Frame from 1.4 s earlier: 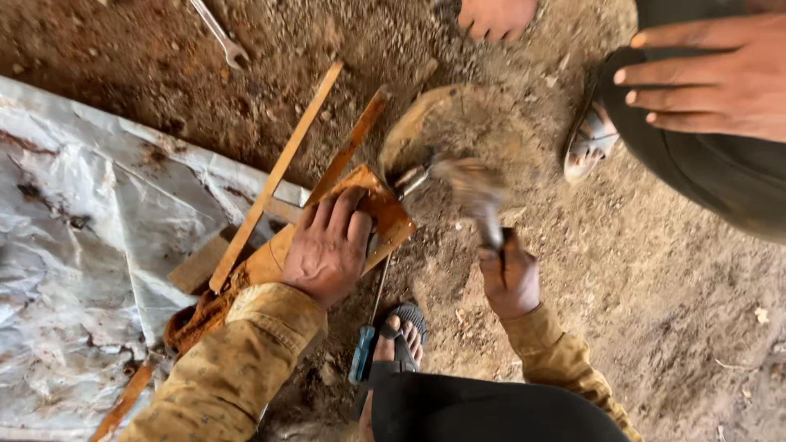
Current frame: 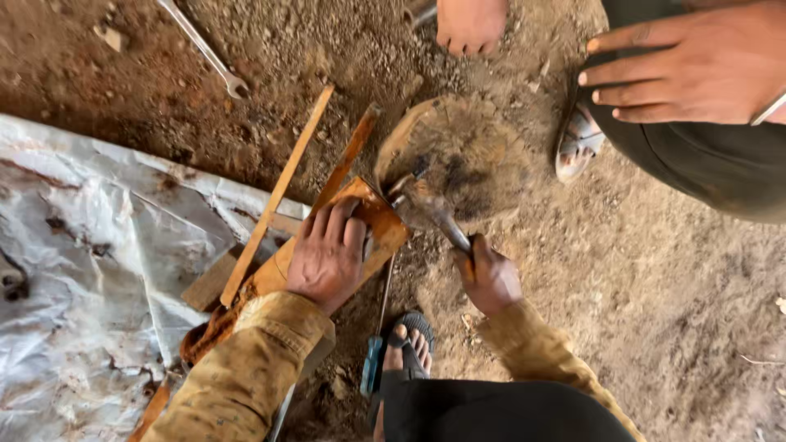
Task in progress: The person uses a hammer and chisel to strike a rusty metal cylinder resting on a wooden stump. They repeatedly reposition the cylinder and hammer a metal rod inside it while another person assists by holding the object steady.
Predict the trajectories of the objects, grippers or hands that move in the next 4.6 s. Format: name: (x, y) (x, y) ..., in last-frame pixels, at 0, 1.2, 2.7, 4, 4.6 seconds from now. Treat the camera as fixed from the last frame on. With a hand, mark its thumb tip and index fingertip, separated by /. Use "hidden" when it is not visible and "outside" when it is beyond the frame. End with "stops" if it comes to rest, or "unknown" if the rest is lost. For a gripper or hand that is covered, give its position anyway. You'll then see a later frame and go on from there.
rusty orange metal cylinder: (298, 268) (314, 266) (314, 266) (314, 266) (283, 298)
metal hammer: (445, 221) (461, 291) (449, 301) stops
blue-handled screwdriver: (377, 335) (377, 335) (377, 335) (405, 297) outside
rusty socket tool with long flat handle: hidden hidden (168, 341) (151, 410) (70, 433)
flat metal chisel bar: (367, 243) (459, 282) (428, 328) stops
left hand: (359, 235)/(354, 226) (399, 393)/(423, 372) (167, 313)/(140, 292) (161, 329)/(158, 315) (261, 358)/(202, 288)
right hand: (464, 255)/(472, 251) (467, 281)/(457, 271) (464, 292)/(466, 283) (402, 291)/(391, 285) outside/(114, 414)

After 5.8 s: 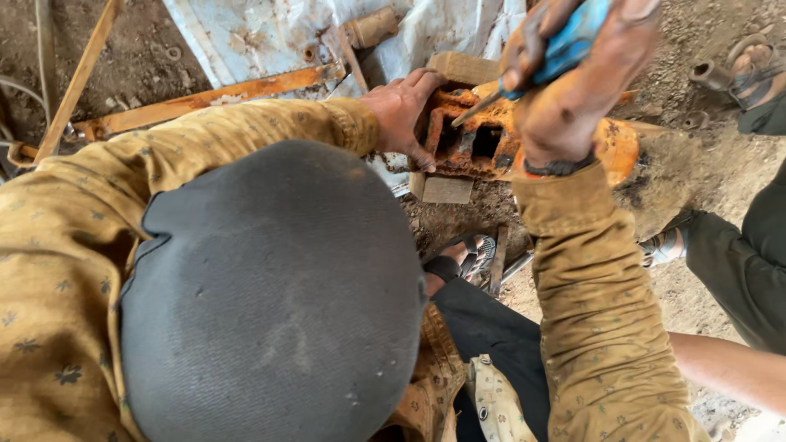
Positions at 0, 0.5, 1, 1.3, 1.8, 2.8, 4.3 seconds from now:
blue-handled screwdriver: (522, 81) (511, 103) (486, 58) (493, 51) (719, 258) (622, 216) (622, 216)
rusty socket tool with long flat handle: (354, 52) (354, 52) (354, 52) (354, 52) (354, 52) (363, 61) (386, 213)
left hand: (430, 169)/(439, 76) (429, 172)/(437, 75) (424, 165)/(429, 74) (426, 164)/(425, 70) (408, 98)/(396, 55) (346, 57)/(354, 10) (365, 184)/(363, 158)
right hand: (636, 21)/(551, 46) (611, 59)/(539, 59) outside outside (667, 267)/(644, 242) (566, 137)/(573, 124) (438, 168)/(452, 160)

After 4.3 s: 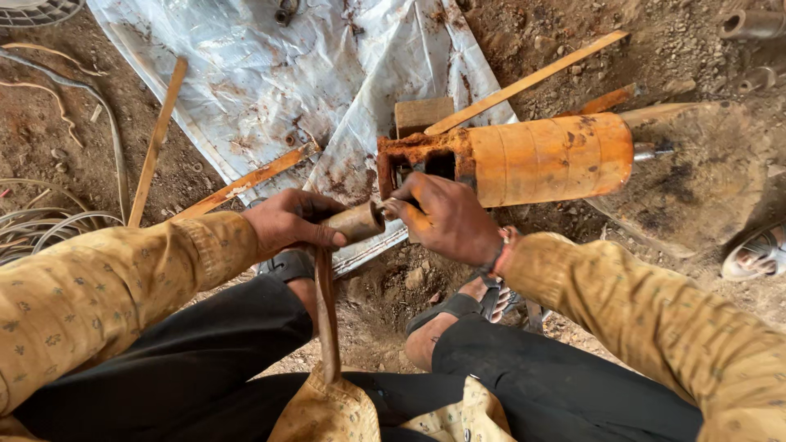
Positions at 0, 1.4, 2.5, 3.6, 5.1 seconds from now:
rusty orange metal cylinder: (510, 163) (510, 163) (510, 163) (481, 167) (487, 171)
rusty socket tool with long flat handle: (327, 264) (341, 213) (365, 212) (341, 222) (328, 190)
left hand: (339, 238)/(347, 214) (350, 206)/(353, 176) (370, 196)/(363, 162) (343, 160)/(345, 199) (334, 174)/(321, 194)
right hand: (398, 211)/(411, 200) (358, 292)/(386, 299) (367, 273)/(381, 278) (475, 206)/(501, 148) (618, 278)/(637, 279)

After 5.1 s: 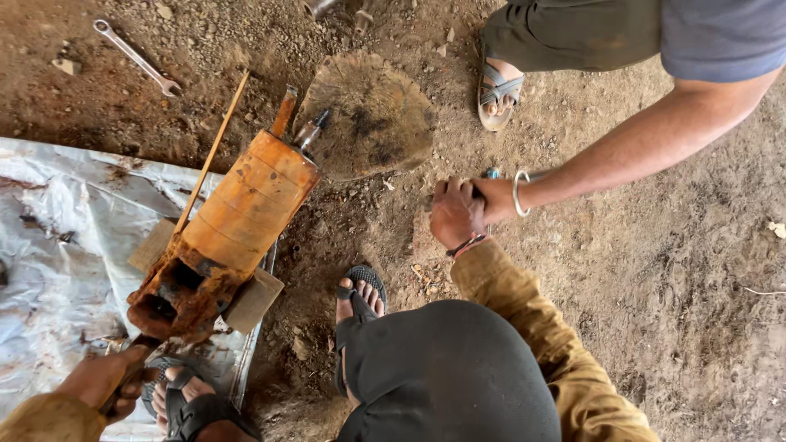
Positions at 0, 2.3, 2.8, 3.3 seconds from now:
metal hammer: hidden (406, 172) (390, 135) (436, 122)
rusty socket tool with long flat handle: (129, 368) hidden hidden (188, 396)
right hand: (431, 201)/(443, 189) (406, 201)/(427, 173) (409, 167)/(415, 158) outside/(424, 4)

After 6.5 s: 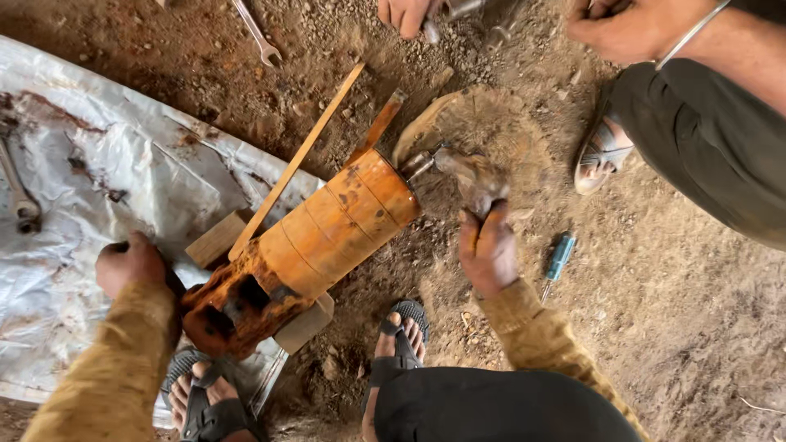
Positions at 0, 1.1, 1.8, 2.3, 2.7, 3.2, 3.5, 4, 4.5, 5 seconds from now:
metal hammer: (481, 199) (507, 205) (521, 214) (482, 201) (505, 214) (483, 200) (466, 211) (521, 225) (487, 221) (475, 202)
rusty socket tool with long flat handle: (169, 280) (219, 363) (176, 352) (175, 278) (177, 276) (161, 279) (159, 327) (227, 335) (272, 340) (264, 341)
left hand: (128, 206)/(134, 230) (276, 426)/(265, 419) (168, 380)/(174, 381) (110, 212)/(87, 200) (127, 198)/(93, 202) (142, 188)/(143, 224) (115, 294)/(127, 326) (295, 380)/(289, 365) (291, 371)/(291, 361) (283, 370)/(289, 356)
right hand: (465, 177)/(476, 162) (490, 218)/(501, 205) (496, 225)/(508, 214) (482, 224)/(497, 204) (572, 1)/(561, 12) outside outside (583, 4)/(574, 20) (487, 246)/(499, 233) (469, 215)/(480, 204)

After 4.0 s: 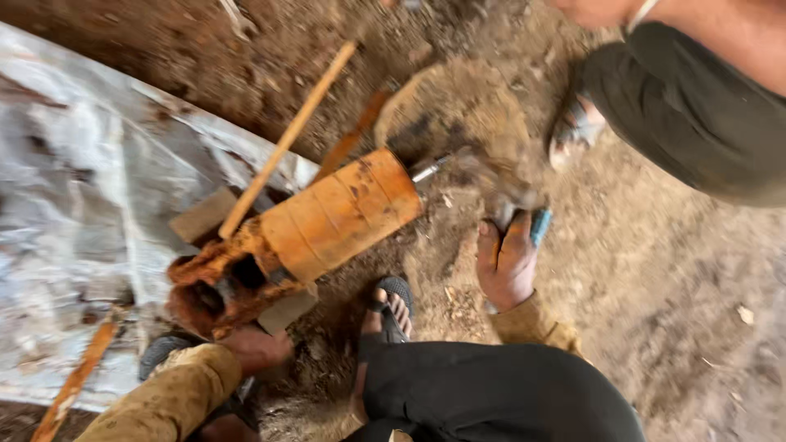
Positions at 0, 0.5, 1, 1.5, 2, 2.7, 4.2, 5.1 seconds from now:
metal hammer: (501, 199) (468, 198) (456, 178) (440, 158) (446, 159) (444, 158) (488, 157) (438, 171)
rusty socket tool with long flat handle: (209, 321) (256, 327) (248, 327) (241, 326) (255, 325) (258, 318) hidden hidden
left hand: (282, 366)/(275, 351) (277, 357)/(277, 347) (269, 355)/(274, 342) (264, 344)/(271, 334) (273, 337)/(277, 325) (274, 353)/(273, 340) (111, 206)/(57, 215) (118, 229)/(48, 215)
right hand: outside (469, 222)/(480, 210) (451, 191)/(461, 180) (443, 174)/(443, 177) (473, 135)/(479, 119) (451, 149)/(460, 129) outside/(521, 22) (434, 202)/(445, 182)

